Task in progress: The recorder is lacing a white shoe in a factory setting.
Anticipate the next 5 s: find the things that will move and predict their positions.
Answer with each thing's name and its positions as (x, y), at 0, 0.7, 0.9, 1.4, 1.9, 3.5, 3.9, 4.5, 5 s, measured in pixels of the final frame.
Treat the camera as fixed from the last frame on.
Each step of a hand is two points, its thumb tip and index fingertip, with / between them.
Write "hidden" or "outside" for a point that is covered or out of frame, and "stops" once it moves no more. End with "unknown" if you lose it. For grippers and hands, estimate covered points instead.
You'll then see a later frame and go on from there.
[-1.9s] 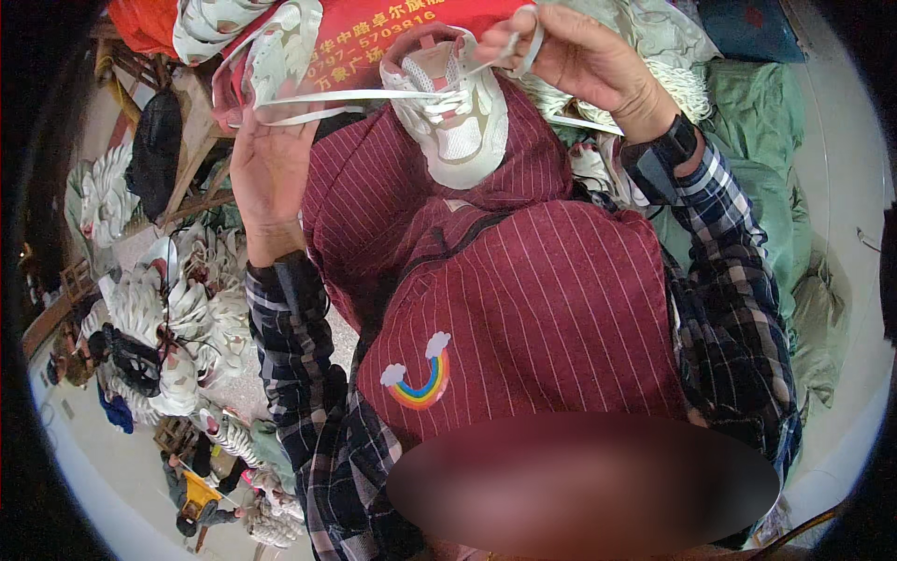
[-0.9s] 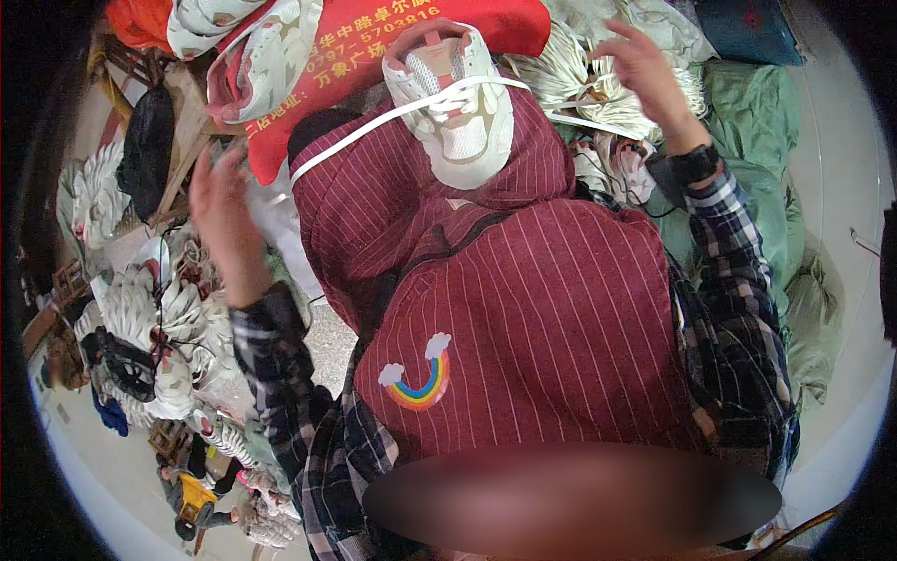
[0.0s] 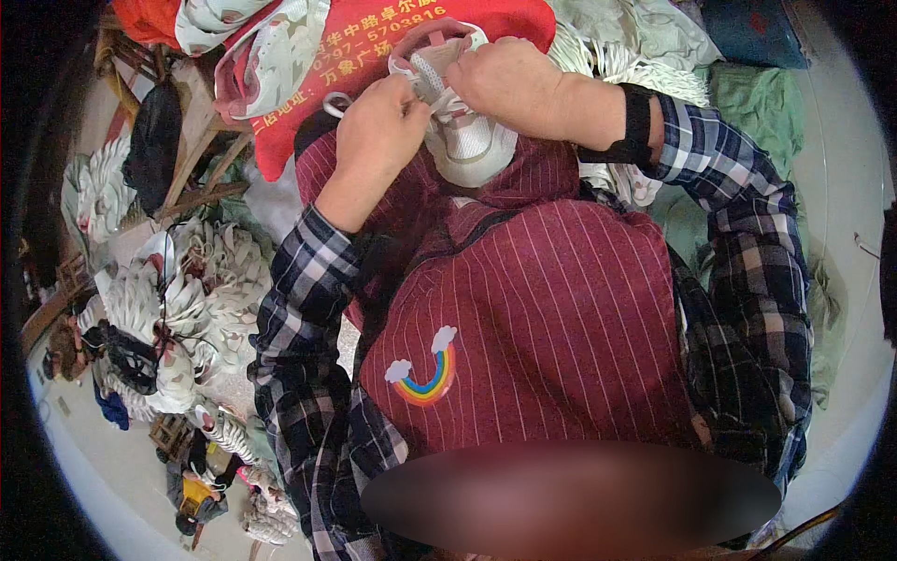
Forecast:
left hand: (414, 102)/(408, 99) (408, 105)/(405, 89) (418, 101)/(414, 92) (435, 83)/(432, 88) (381, 67)/(401, 71) (397, 119)/(407, 113) (396, 114)/(402, 106) (431, 96)/(422, 94) (429, 90)/(422, 81)
right hand: (476, 90)/(470, 72) (499, 75)/(487, 59) (502, 80)/(492, 66) (463, 74)/(481, 65) (449, 50)/(440, 49) (410, 63)/(397, 44) (427, 83)/(424, 74) (417, 246)/(421, 233) (455, 59)/(453, 46)

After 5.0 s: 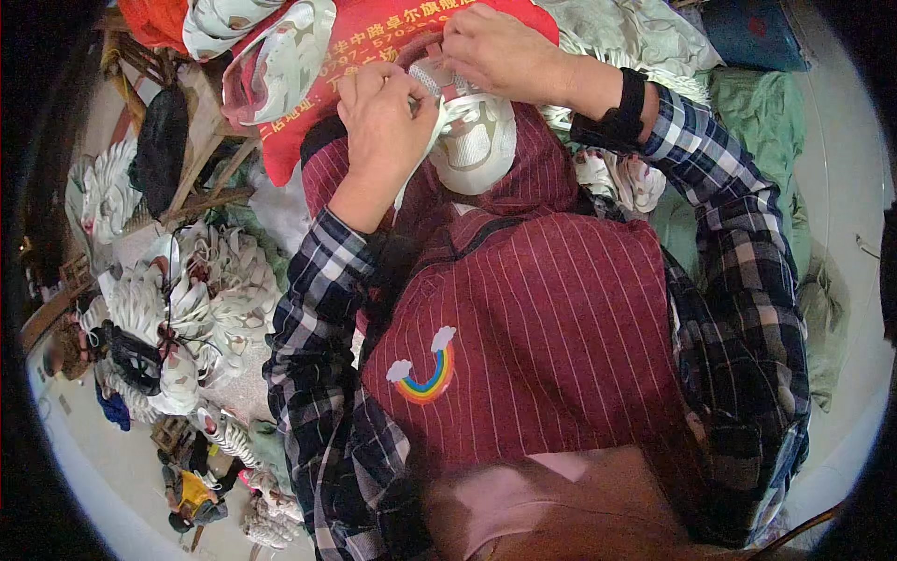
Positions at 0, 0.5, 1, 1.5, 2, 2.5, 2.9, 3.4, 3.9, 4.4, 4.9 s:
left hand: (425, 102)/(418, 93) (418, 98)/(412, 90) (429, 112)/(413, 107) (431, 131)/(415, 119) (254, 148)/(251, 138) (345, 130)/(337, 117) (413, 118)/(406, 108) (419, 107)/(429, 117) (435, 100)/(443, 116) (436, 103)/(445, 123) (428, 110)/(428, 98)
right hand: (449, 70)/(447, 57) (457, 72)/(460, 60) (459, 34)/(455, 49) (509, 7)/(520, 15) outside outside (488, 76)/(485, 66) (473, 77)/(483, 67) (502, 66)/(510, 69) (544, 45)/(545, 47) (508, 75)/(502, 68)

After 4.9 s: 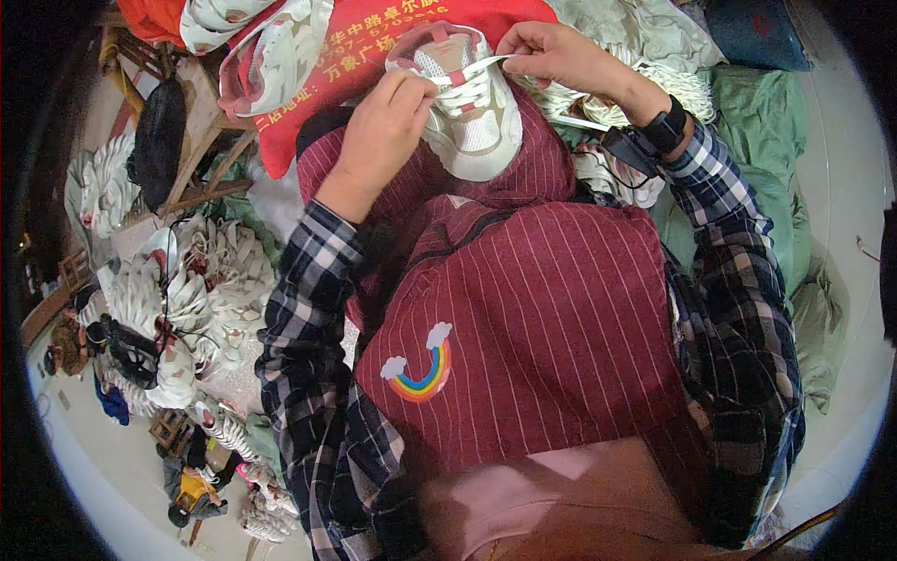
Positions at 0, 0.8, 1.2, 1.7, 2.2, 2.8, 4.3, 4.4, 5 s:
left hand: (427, 100)/(427, 86) (436, 96)/(426, 88) (422, 89)/(407, 81) (419, 87)/(408, 82) (379, 80)/(381, 102) (437, 98)/(422, 74) (232, 203)/(227, 197) (232, 210)/(232, 210) (302, 105)/(299, 88)
right hand: (508, 66)/(502, 59) (529, 31)/(551, 52) (500, 79)/(480, 65) (482, 88)/(475, 72) (483, 85)/(471, 68) (469, 73)/(443, 56) (591, 73)/(590, 70) (597, 66)/(594, 65) (548, 33)/(539, 31)

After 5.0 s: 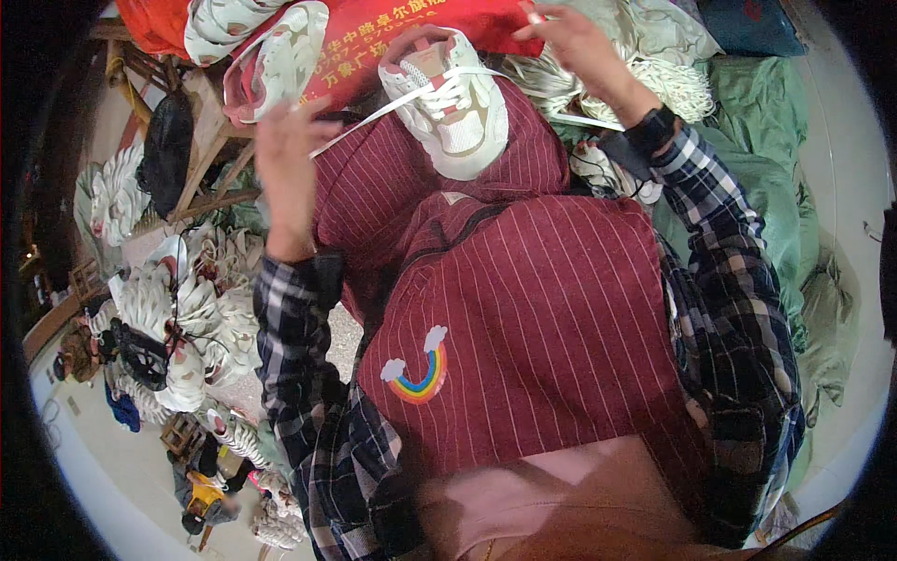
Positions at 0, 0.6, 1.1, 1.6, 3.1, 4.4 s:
left hand: (298, 111)/(296, 95) (400, 101)/(399, 111) (409, 90)/(398, 90) (383, 104)/(387, 86) (337, 3)/(364, 3) (328, 77)/(349, 73)
right hand: (536, 29)/(528, 28) (476, 64)/(480, 62) (473, 68)/(467, 59) (472, 69)/(466, 59) (372, 23)/(371, 42) (482, 49)/(481, 49)

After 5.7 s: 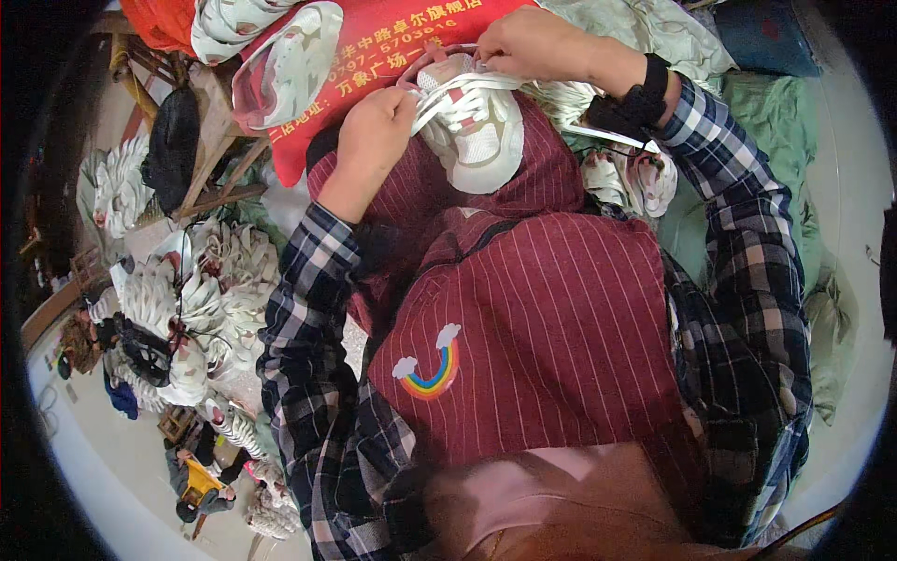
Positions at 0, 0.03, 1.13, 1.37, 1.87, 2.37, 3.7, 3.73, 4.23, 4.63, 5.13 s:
flat white shoelace: (460, 100) (459, 99) (464, 95) (443, 112) (448, 99) (447, 93) hidden hidden hidden hidden hidden
white shoe upper with pink lining: (287, 67) (287, 67) (287, 67) (287, 67) (293, 64) (302, 63) (470, 111) (470, 110) (454, 118) stops
flat white shoelace: hidden hidden hidden hidden hidden hidden hidden hidden hidden (579, 127) (595, 116)
left hand: (410, 98)/(402, 99) (410, 98)/(401, 98) (410, 62)/(397, 68) (390, 80)/(387, 82) (279, 108)/(271, 97) (294, 97)/(281, 85) (426, 48)/(415, 38) (428, 49)/(417, 37) (415, 75)/(403, 59) (410, 70)/(398, 57) (405, 67)/(394, 63)
right hand: (493, 64)/(492, 58) (492, 63)/(490, 56) (436, 34)/(435, 31) (426, 85)/(415, 80) (434, 35)/(440, 26) (470, 45)/(467, 44) (471, 28)/(460, 35) (473, 29)/(462, 36) (491, 63)/(490, 81) (608, 125)/(610, 123) (583, 124)/(591, 124)

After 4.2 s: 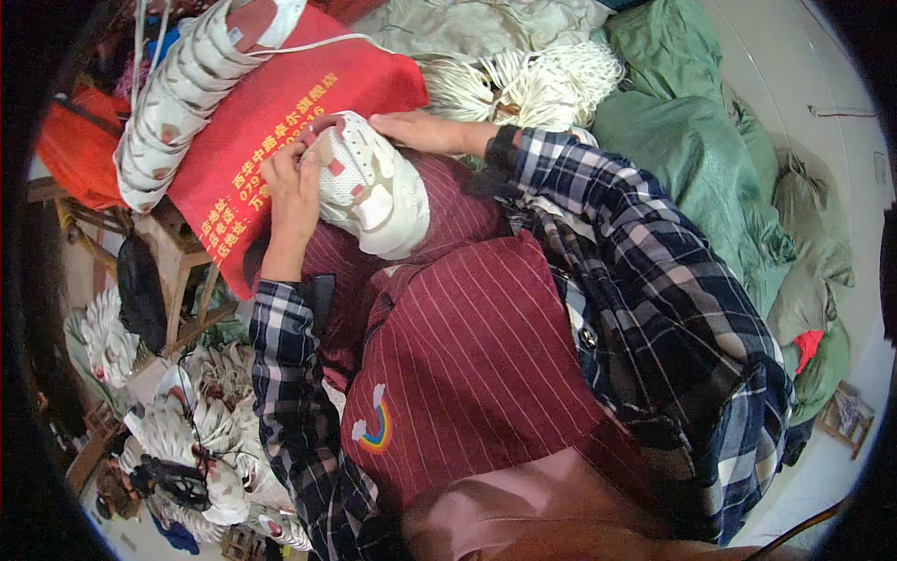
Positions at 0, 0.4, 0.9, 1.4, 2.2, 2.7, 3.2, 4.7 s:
white shoe upper with pink lining: (364, 182) (362, 179) (364, 181) (367, 172) (361, 160) (361, 160) (361, 160) (363, 172)
flat white shoelace: hidden (489, 139) (498, 122) (508, 104) (481, 132) (375, 175) (420, 204) (405, 238)
left hand: (315, 159)/(301, 148) (309, 157)/(296, 148) (303, 157)/(295, 156) (310, 164)/(294, 153) (331, 203)/(324, 191) (349, 177)/(364, 160) (398, 262)/(407, 263) (367, 184)/(359, 168)
right hand: (375, 121)/(385, 135) (514, 125)/(516, 122) (492, 134)/(501, 131) (491, 148)/(490, 144) (476, 108)/(475, 110) (411, 251)/(401, 244) (420, 51)/(408, 61) (385, 155)/(382, 145)

